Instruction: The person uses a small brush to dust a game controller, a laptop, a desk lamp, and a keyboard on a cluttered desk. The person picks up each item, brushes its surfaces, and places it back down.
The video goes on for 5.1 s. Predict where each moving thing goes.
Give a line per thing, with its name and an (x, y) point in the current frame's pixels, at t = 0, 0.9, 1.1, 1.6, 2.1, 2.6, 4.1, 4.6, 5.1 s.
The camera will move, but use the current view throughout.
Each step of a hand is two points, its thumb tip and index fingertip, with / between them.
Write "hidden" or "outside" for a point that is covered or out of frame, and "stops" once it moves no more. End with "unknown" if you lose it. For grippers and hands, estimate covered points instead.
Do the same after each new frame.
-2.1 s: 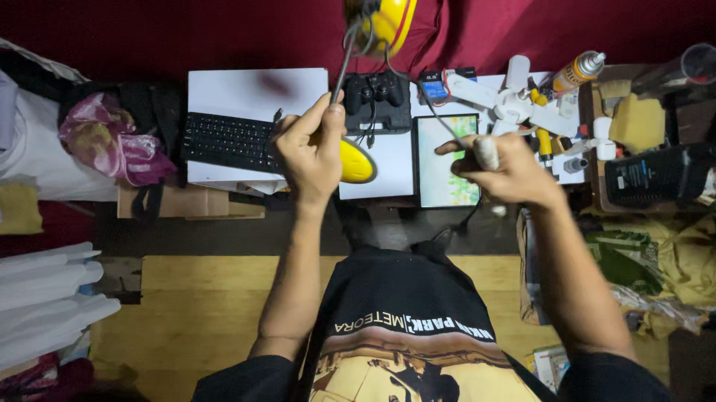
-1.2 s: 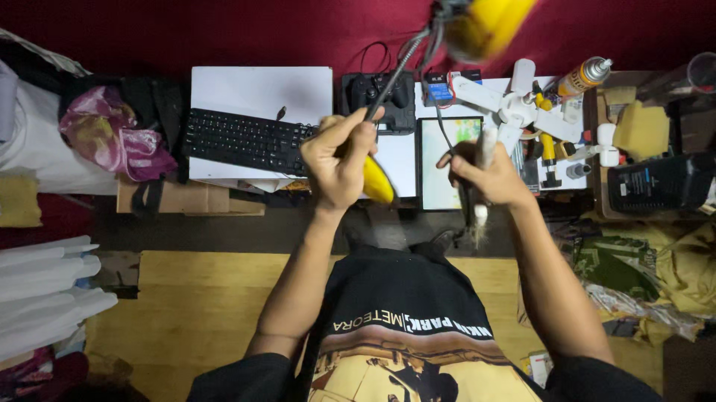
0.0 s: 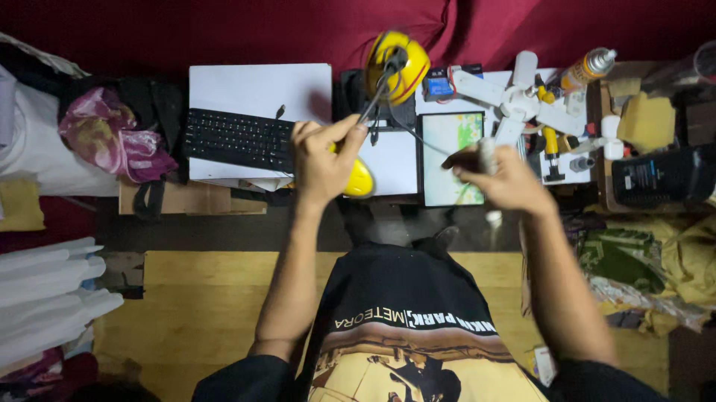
yellow desk lamp: (378, 100) (398, 92) (388, 123) (512, 145) (409, 123) (497, 178) (494, 157) (459, 153) (453, 146)
small pale-handled brush: (490, 184) (462, 194) (509, 150) (472, 161) (514, 176) (483, 160) (467, 201) (467, 190) (468, 173)
left hand: (367, 128)/(362, 116) (381, 122)/(381, 111) (378, 138)/(375, 130) (395, 160)/(413, 160) (390, 140)/(389, 131) (405, 167)/(419, 168) (450, 165)/(456, 161) (448, 167)/(447, 162) (447, 158)/(441, 152)
right hand: (457, 171)/(450, 164) (433, 179)/(431, 172) (486, 157)/(477, 140) (439, 152)/(441, 150) (478, 174)/(469, 164) (457, 149)/(453, 153) (464, 168)/(455, 165) (455, 161)/(448, 160) (442, 151)/(442, 154)

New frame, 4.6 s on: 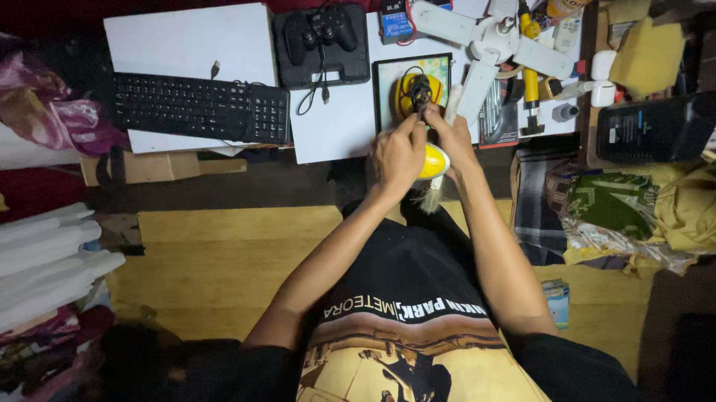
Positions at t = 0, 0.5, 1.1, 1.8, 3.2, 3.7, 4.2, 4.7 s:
yellow desk lamp: (422, 117) (416, 107) (430, 97) (428, 72) stops
small pale-handled brush: (444, 145) (446, 124) (457, 122) (481, 131) (447, 167) (422, 171) (396, 159) (370, 104)
small laptop with green floral cover: (412, 107) (412, 107) (412, 107) (410, 124) (410, 114) (403, 90) stops
left hand: (420, 123)/(419, 116) (420, 110)/(415, 102) (421, 88)/(404, 75) (377, 102)/(385, 101) (392, 180)/(381, 132) (366, 177)/(340, 144) (321, 170)/(300, 144) (292, 116)/(276, 101)
right hand: (431, 112)/(423, 110) (416, 100)/(417, 102) (436, 83)/(425, 82) (484, 114)/(487, 120) (446, 177)/(447, 167) (419, 168)/(423, 160) (394, 159)/(397, 153) (363, 101)/(361, 91)

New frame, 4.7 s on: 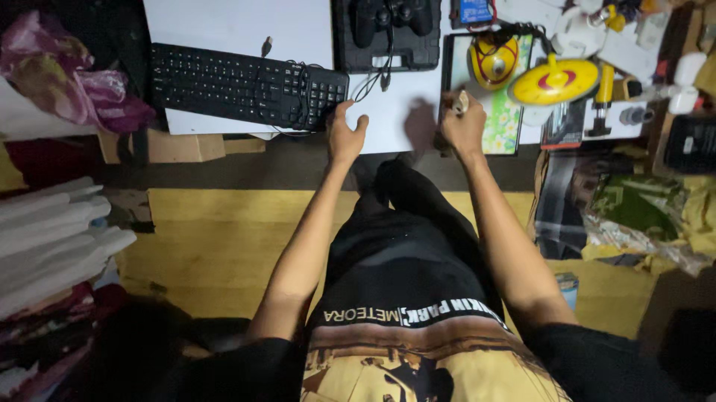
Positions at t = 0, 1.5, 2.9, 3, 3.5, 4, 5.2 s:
small pale-handled brush: (456, 112) (432, 93) (392, 146) (393, 143) (380, 116) (403, 123) (394, 96)
black wired game controller: (392, 16) (369, 38) (368, 50) (359, 37) (333, 59) (324, 129) (331, 104)
left hand: (365, 117)/(350, 100) (367, 40)/(337, 24) (360, 58)/(319, 30) (354, 48)/(306, 25) (339, 73)/(295, 19) (311, 116)/(308, 84) (337, 118)/(310, 61)
right hand: (450, 107)/(448, 97) (422, 67)/(423, 38) (386, 115)/(387, 105) (384, 116)/(383, 105) (352, 126)/(354, 108) (369, 128)/(369, 110) (391, 110)/(375, 81)

